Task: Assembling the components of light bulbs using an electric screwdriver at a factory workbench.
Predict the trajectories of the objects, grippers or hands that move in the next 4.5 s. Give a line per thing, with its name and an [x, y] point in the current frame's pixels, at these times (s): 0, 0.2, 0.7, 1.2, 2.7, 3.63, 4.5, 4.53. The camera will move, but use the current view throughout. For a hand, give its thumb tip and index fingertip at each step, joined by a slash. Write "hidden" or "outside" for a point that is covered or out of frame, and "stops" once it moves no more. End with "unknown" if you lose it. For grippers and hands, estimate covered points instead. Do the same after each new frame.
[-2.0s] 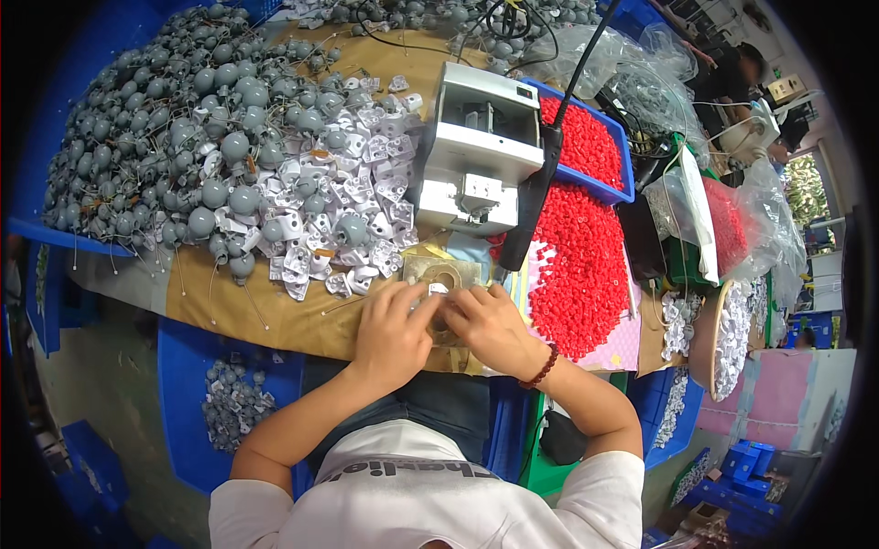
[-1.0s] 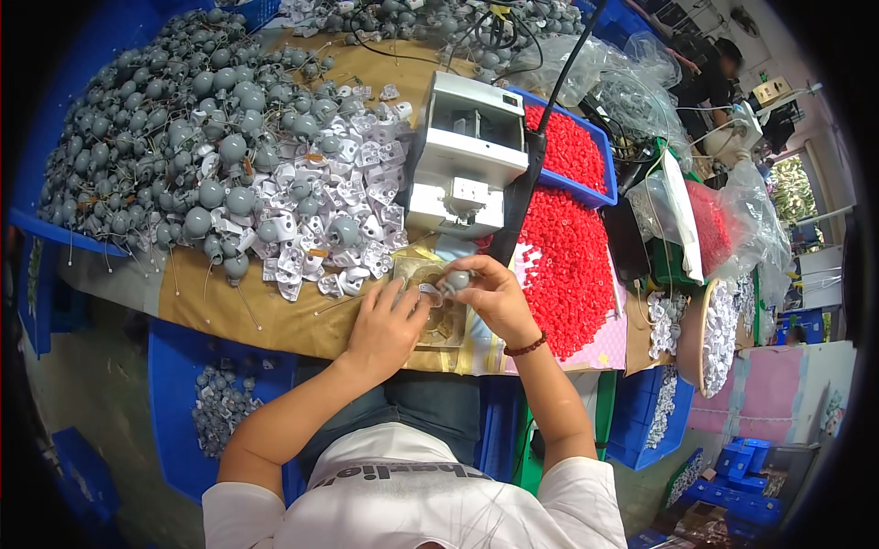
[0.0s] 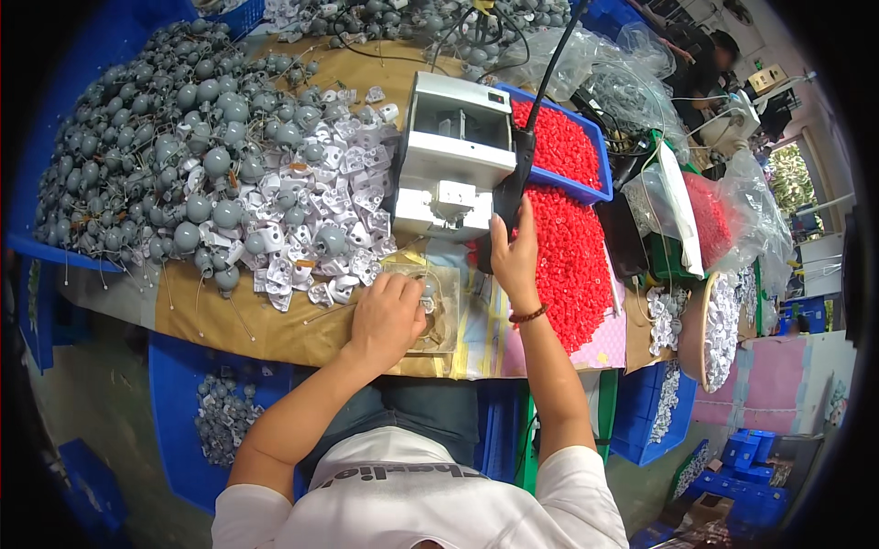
black electric screwdriver: [508, 195] [544, 177] [511, 116] [505, 216] [509, 199] stops
left hand: [416, 313]/[419, 289] [416, 311]/[418, 287] [417, 312]/[417, 288] [414, 312]/[417, 288] [415, 315]/[416, 292] [296, 370]/[299, 351] [359, 328]/[354, 314] [373, 331]/[366, 319]
right hand: [488, 221]/[513, 197] [506, 205]/[550, 181] [451, 135]/[485, 107] [435, 247]/[445, 238] [455, 279]/[476, 246] [521, 261]/[521, 259] [486, 289]/[486, 285] [481, 291]/[481, 287]

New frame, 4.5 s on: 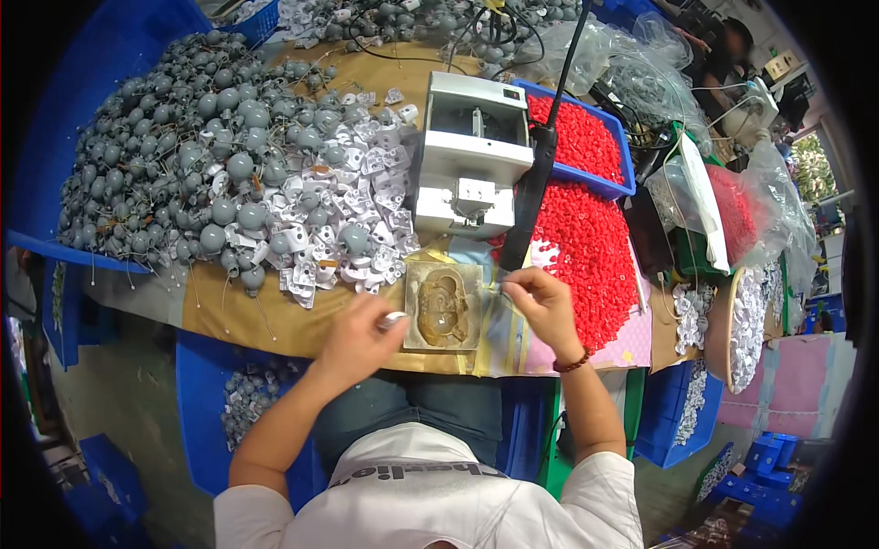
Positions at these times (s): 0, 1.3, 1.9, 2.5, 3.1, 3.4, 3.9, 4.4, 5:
black electric screwdriver: [530, 196] [530, 196] [530, 196] [530, 196] [530, 196] [530, 196] [530, 196] [530, 196] [561, 121]
white plastic insert: [393, 318] [444, 299] [444, 299] [438, 293] [442, 298] [442, 301] hidden hidden hidden
gray bulb housing with cord: hidden [373, 253] [420, 336] [418, 306] [500, 308] [492, 279] [448, 286] [450, 299] [450, 299]
left hand: [397, 328]/[391, 316] [406, 274]/[391, 214] [418, 349]/[429, 321] [413, 331]/[432, 300] [419, 327]/[440, 302] [418, 328]/[440, 303] [431, 324]/[438, 307] [440, 311]/[446, 283] [440, 308]/[444, 286]
right hand: [505, 289]/[505, 285] [413, 307]/[413, 256] [460, 325]/[446, 308] [457, 335]/[445, 311] [501, 316]/[499, 299] [485, 295]/[493, 269] [448, 301]/[452, 268] [524, 213]/[548, 188] [484, 130]/[523, 108]

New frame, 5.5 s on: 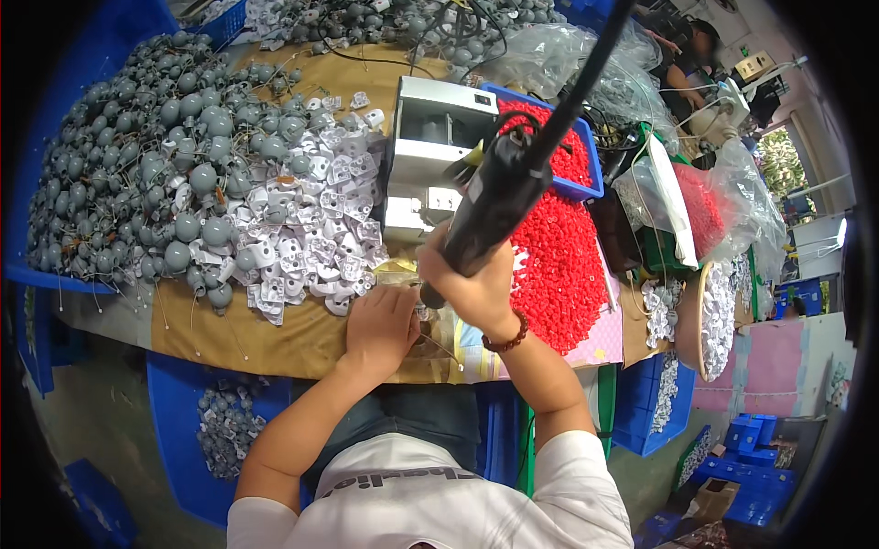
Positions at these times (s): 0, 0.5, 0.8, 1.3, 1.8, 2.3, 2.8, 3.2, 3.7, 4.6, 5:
black electric screwdriver: [492, 209] [497, 260] [485, 278] [477, 287] [527, 208] [500, 202] stops
gray bulb housing with cord: hidden hidden hidden hidden [421, 300] [418, 302] [290, 402] hidden hidden hidden hidden
white plastic insert: hidden hidden hidden hidden hidden hidden hidden [369, 235] [383, 259] [413, 310] [415, 311]
left hand: [410, 319]/[414, 294] [412, 321]/[413, 300] [418, 326]/[413, 302] [416, 321]/[413, 295] [407, 319]/[411, 290] [409, 322]/[414, 296] [286, 407]/[295, 384] [364, 250]/[377, 231] [380, 263]/[387, 244] [317, 222]/[317, 199] [288, 168]/[298, 119]
right hand: [421, 253]/[438, 202] [418, 286]/[434, 272] [407, 304]/[421, 283] [423, 295]/[413, 286] [497, 226]/[534, 198] [423, 263]/[423, 264] [497, 269]/[495, 267] [509, 263]/[510, 261] [510, 260]/[511, 256] [423, 324]/[419, 315] [440, 310]/[441, 293]

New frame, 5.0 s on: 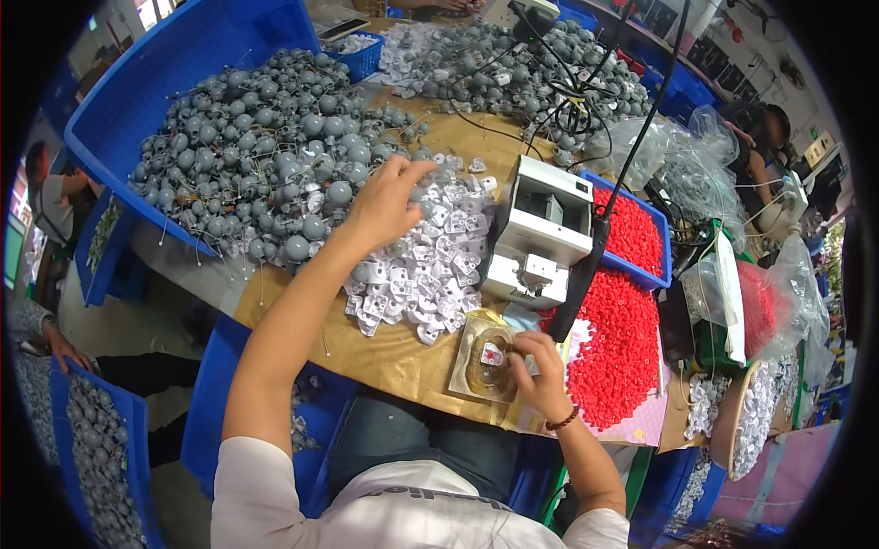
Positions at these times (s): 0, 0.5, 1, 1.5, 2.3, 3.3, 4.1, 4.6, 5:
gray bulb housing with cord: [412, 185] [508, 335] [486, 378] [472, 374] hidden hidden [534, 372] [513, 358] [498, 346]
left hand: [412, 208]/[429, 169] [494, 347]/[523, 328] [469, 396]/[481, 387] [472, 383]/[474, 360] [463, 373]/[483, 348] [469, 370]/[482, 350] [470, 373]/[489, 358] [470, 373]/[483, 359] [470, 374]/[480, 363]
right hand: [510, 360]/[515, 345] [520, 334]/[513, 316] [505, 385]/[500, 377] [495, 369]/[489, 355] [497, 374]/[489, 360] [501, 378]/[488, 356] [530, 385]/[532, 366] [508, 370]/[510, 346] [496, 359]/[490, 335]

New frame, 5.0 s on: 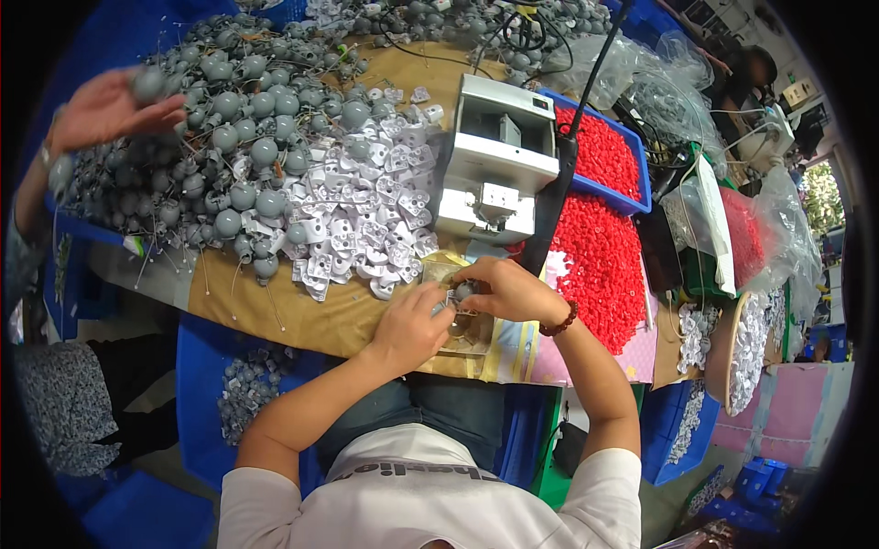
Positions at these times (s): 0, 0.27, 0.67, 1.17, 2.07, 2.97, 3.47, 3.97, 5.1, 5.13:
black electric screwdriver: [549, 203] [549, 203] [549, 203] [554, 203] [543, 152] [558, 270] [551, 286] [577, 241] [546, 192] [546, 192]
left hand: [439, 326]/[447, 313] [440, 328]/[449, 313] [460, 312]/[463, 287] [457, 309]/[460, 288] [453, 311]/[457, 286] [458, 311]/[458, 293] [459, 306]/[463, 285] [459, 307]/[463, 278] [454, 315]/[455, 290] [453, 315]/[455, 290]
right hand: [464, 307]/[455, 280] [470, 306]/[457, 281] [471, 302]/[468, 264] [546, 207]/[563, 187] [487, 175]/[510, 134] [488, 280]/[504, 259] [478, 303]/[486, 284] [530, 245]/[543, 234] [477, 258]/[472, 258] [479, 257]/[474, 256]

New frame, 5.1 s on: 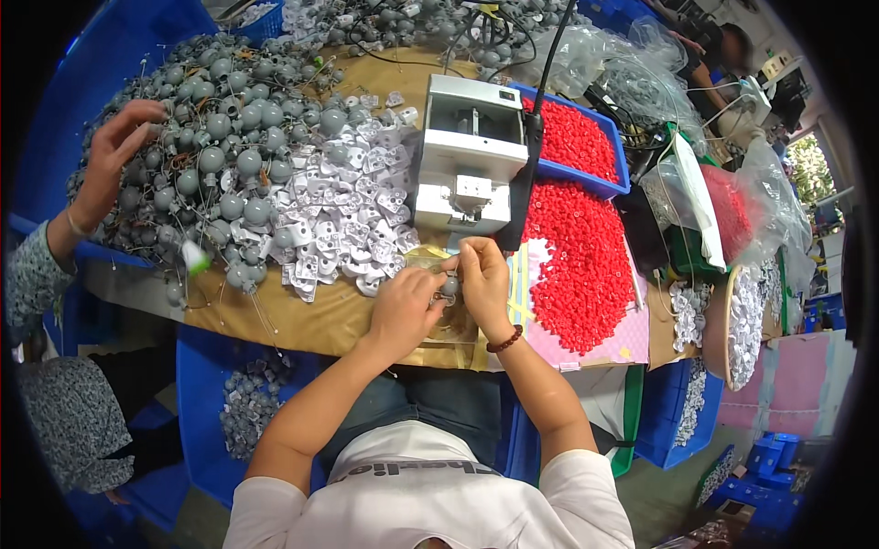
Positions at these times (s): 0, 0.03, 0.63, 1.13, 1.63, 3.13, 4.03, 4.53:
gray bulb housing with cord: [448, 285] [449, 285] [309, 396] hidden hidden hidden hidden hidden
white plastic insert: hidden hidden hidden [330, 240] [375, 302] [443, 290] stops
gray bulb housing with cord: hidden hidden [242, 276] [242, 276] [242, 276] [240, 275] [335, 340] [411, 343]
left hand: [441, 306]/[440, 281] [441, 306]/[440, 281] [308, 398]/[311, 383] [329, 267]/[336, 250] [377, 318]/[375, 298] [248, 283]/[232, 254] [313, 354]/[350, 304] [420, 350]/[418, 324]
right hand: [460, 249]/[455, 250] [461, 247]/[456, 248] [551, 267]/[548, 260] [550, 265]/[548, 261] [556, 261]/[551, 253] [456, 308]/[447, 296] [439, 309]/[441, 271] [455, 326]/[446, 309]

